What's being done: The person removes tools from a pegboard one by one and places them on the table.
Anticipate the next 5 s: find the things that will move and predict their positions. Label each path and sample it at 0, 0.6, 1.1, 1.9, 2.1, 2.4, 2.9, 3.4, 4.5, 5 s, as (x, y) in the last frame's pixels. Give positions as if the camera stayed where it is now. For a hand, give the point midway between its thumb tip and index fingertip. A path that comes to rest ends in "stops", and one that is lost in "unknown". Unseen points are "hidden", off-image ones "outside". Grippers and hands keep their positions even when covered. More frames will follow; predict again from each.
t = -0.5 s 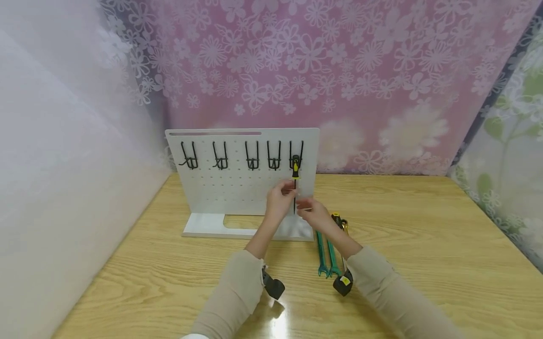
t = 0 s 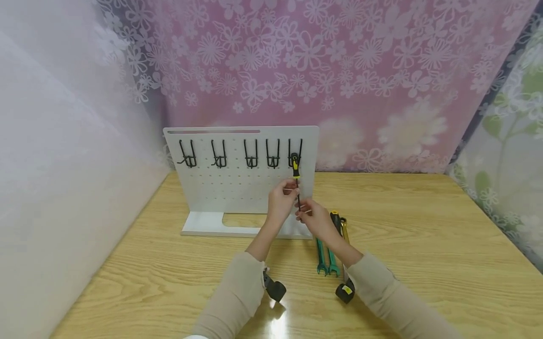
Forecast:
thin black and yellow screwdriver: (297, 177) (298, 178) (299, 179) (299, 183) (304, 184) (313, 188) (336, 201) (352, 209) (358, 217) (360, 220)
left hand: (304, 186) (302, 174) (302, 176) (303, 179) (308, 179) (317, 183) (340, 197) (356, 206) (366, 232) (368, 239)
right hand: (302, 209) (304, 213) (304, 219) (306, 227) (310, 228) (318, 232) (339, 239) (360, 240) (367, 245) (369, 247)

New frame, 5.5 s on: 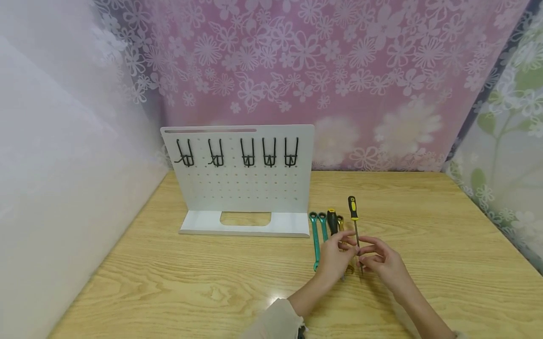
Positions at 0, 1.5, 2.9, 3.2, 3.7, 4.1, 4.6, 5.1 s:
thin black and yellow screwdriver: (355, 221) (352, 237) stops
left hand: (363, 240) (362, 248) (361, 250) (361, 250) (362, 251) (364, 246) (344, 222) (303, 208)
right hand: (365, 246) (364, 253) (362, 257) (361, 258) (363, 259) (364, 255) (369, 243) (370, 222)

